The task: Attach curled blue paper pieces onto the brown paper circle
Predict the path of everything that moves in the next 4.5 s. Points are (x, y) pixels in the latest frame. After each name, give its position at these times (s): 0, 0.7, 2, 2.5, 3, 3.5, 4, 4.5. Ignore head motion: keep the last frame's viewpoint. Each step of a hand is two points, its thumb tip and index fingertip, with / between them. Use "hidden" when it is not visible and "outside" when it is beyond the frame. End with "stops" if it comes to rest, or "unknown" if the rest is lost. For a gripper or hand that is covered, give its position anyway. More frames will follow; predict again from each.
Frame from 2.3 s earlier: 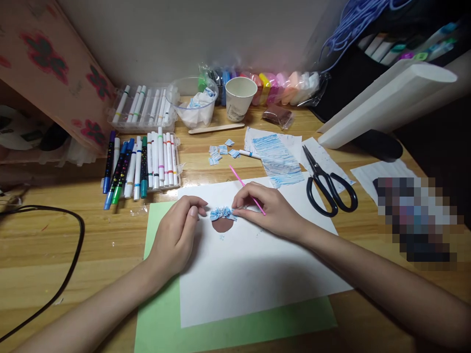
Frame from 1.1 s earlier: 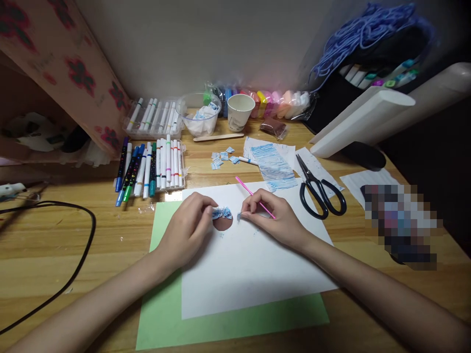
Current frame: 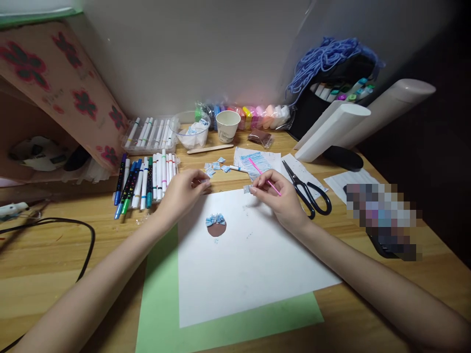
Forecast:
pink plastic stick tool: (265, 177) (236, 201) (246, 213) (242, 209) (236, 210) (239, 207) (233, 213) (244, 192)
small blue paper piece: (247, 189) (226, 221) (223, 220) stops
left hand: (213, 184)/(210, 184) (202, 206)/(208, 209) (202, 206)/(206, 211) (204, 206)/(207, 211) (204, 206)/(206, 211) (204, 206)/(206, 211) (204, 206)/(206, 211) (192, 194)/(197, 194)
right hand: (250, 189)/(262, 188) (230, 219)/(228, 214) (245, 207)/(241, 221) (237, 203)/(238, 212) (229, 210)/(231, 220) (234, 205)/(232, 214) (226, 212)/(226, 219) (251, 180)/(244, 190)

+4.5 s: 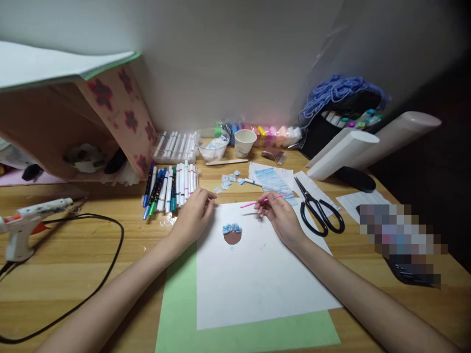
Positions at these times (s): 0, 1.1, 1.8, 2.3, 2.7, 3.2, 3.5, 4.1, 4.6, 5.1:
pink plastic stick tool: (261, 202) (257, 219) (251, 225) (249, 220) (253, 217) (253, 238) (247, 241) stops
small blue paper piece: (218, 190) (226, 235) (223, 248) (228, 238) (227, 232) stops
left hand: (213, 200)/(217, 201) (231, 245)/(225, 222) (227, 255)/(225, 233) (222, 239)/(222, 225) (221, 234)/(222, 221) (220, 235)/(221, 222) (220, 233)/(221, 222) (222, 235)/(225, 220) stops
right hand: (268, 192)/(261, 200) (235, 239)/(241, 236) (231, 246)/(244, 248) (234, 240)/(242, 242) (238, 237)/(236, 239) (265, 236)/(245, 243) (254, 240)/(245, 250) (254, 240)/(245, 251) (255, 241)/(246, 251) (250, 239)/(242, 249)

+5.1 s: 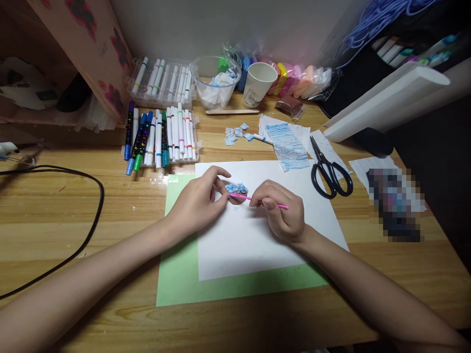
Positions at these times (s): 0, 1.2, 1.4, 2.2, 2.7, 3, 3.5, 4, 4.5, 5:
pink plastic stick tool: (259, 201) (242, 190) (242, 187) (245, 186) (248, 190) (246, 192) (277, 180) (281, 173) (291, 162) (293, 166)
small blue paper piece: (230, 140) (230, 140) (230, 140) (230, 140) (230, 140) (230, 140) (230, 140) (230, 133) (239, 142) (263, 174)
left hand: (225, 195)/(231, 180) (221, 184)/(223, 174) (219, 182)/(222, 174) (218, 186)/(224, 179) (222, 189)/(227, 181) (221, 187)/(227, 181) (209, 147)/(212, 144) (230, 135)/(225, 135) (244, 138)/(236, 142) (270, 173)/(259, 176)
right hand: (266, 199)/(251, 210) (235, 193)/(236, 199) (235, 192)/(234, 196) (236, 188)/(240, 193) (238, 193)/(240, 196) (236, 194)/(236, 198) (272, 177)/(265, 186) (281, 166)/(273, 176) (292, 161)/(275, 163) (270, 174)/(277, 173)

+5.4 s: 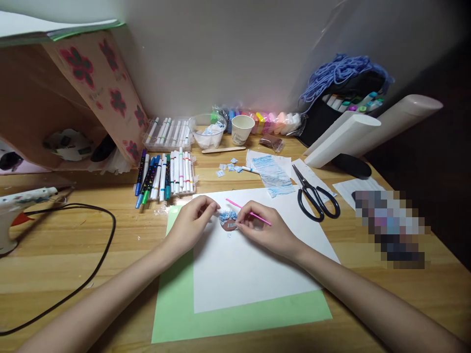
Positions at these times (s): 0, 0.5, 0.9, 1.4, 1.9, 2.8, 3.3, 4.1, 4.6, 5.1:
pink plastic stick tool: (249, 212) (256, 215) (254, 214) (254, 212) (254, 213) (244, 210) (254, 208) (247, 207) (248, 207) (259, 227)
left hand: (217, 204)/(219, 212) (225, 225)/(230, 224) (227, 222)/(226, 223) (220, 226)/(223, 222) (223, 224)/(219, 227) (219, 220)/(219, 222) (228, 224)/(229, 221) (226, 221)/(224, 220) stops
right hand: (239, 224)/(240, 224) (248, 231)/(248, 230) (246, 229)/(248, 228) (245, 228)/(248, 226) (246, 228)/(248, 226) (236, 222)/(236, 221) (246, 225)/(248, 220) (239, 222)/(240, 219) (240, 215)/(239, 218) (263, 218)/(255, 234)

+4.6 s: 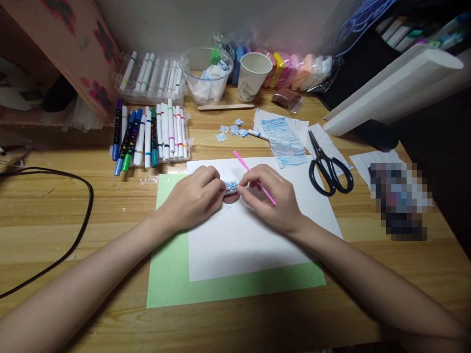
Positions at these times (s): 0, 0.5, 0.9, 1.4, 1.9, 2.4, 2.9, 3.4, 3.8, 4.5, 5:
pink plastic stick tool: (255, 177) (267, 202) (258, 196) (254, 195) (241, 183) (245, 185) (253, 180) (251, 183) (260, 179) (278, 168) (278, 169)
left hand: (223, 193)/(222, 192) (225, 193)/(223, 192) (223, 192)/(222, 193) (224, 193)/(222, 193) (223, 193)/(222, 193) (217, 186)/(219, 186) (217, 186)/(219, 186) (220, 194)/(221, 191) (230, 198)/(224, 195) (217, 133)/(213, 126) (219, 136)/(219, 135)
right hand: (244, 187)/(242, 190) (274, 192)/(261, 209) (260, 186)/(251, 202) (253, 186)/(249, 203) (219, 173)/(241, 191) (234, 192)/(236, 196) (232, 186)/(245, 193) (233, 186)/(244, 194) (243, 182)/(251, 189) (268, 162)/(273, 174) (269, 163)/(272, 177)

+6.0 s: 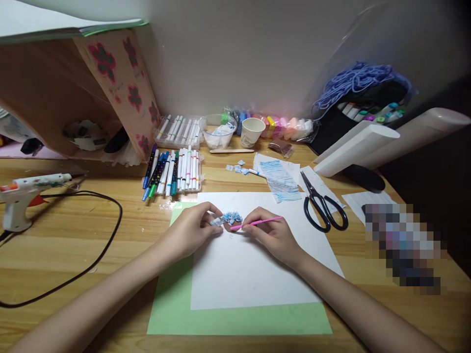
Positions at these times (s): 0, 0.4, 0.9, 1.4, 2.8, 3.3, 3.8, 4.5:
pink plastic stick tool: (256, 223) (250, 232) (254, 229) (255, 231) (242, 226) (247, 217) (269, 215) (274, 214)
small blue paper piece: (217, 222) (217, 222) (224, 225) (227, 226) (224, 222) (223, 223) (228, 220) (228, 220)
left hand: (222, 228)/(221, 219) (222, 228)/(219, 222) (228, 233)/(227, 225) (229, 235)/(230, 218) (216, 233)/(212, 223) (220, 232)/(215, 230) (234, 223)/(225, 227) (218, 213)/(215, 218)
right hand: (244, 226)/(244, 229) (240, 233)/(236, 233) (244, 230)/(240, 231) (244, 231)/(241, 233) (233, 228)/(230, 230) (233, 219)/(236, 226) (255, 214)/(256, 220) (263, 211)/(254, 212)

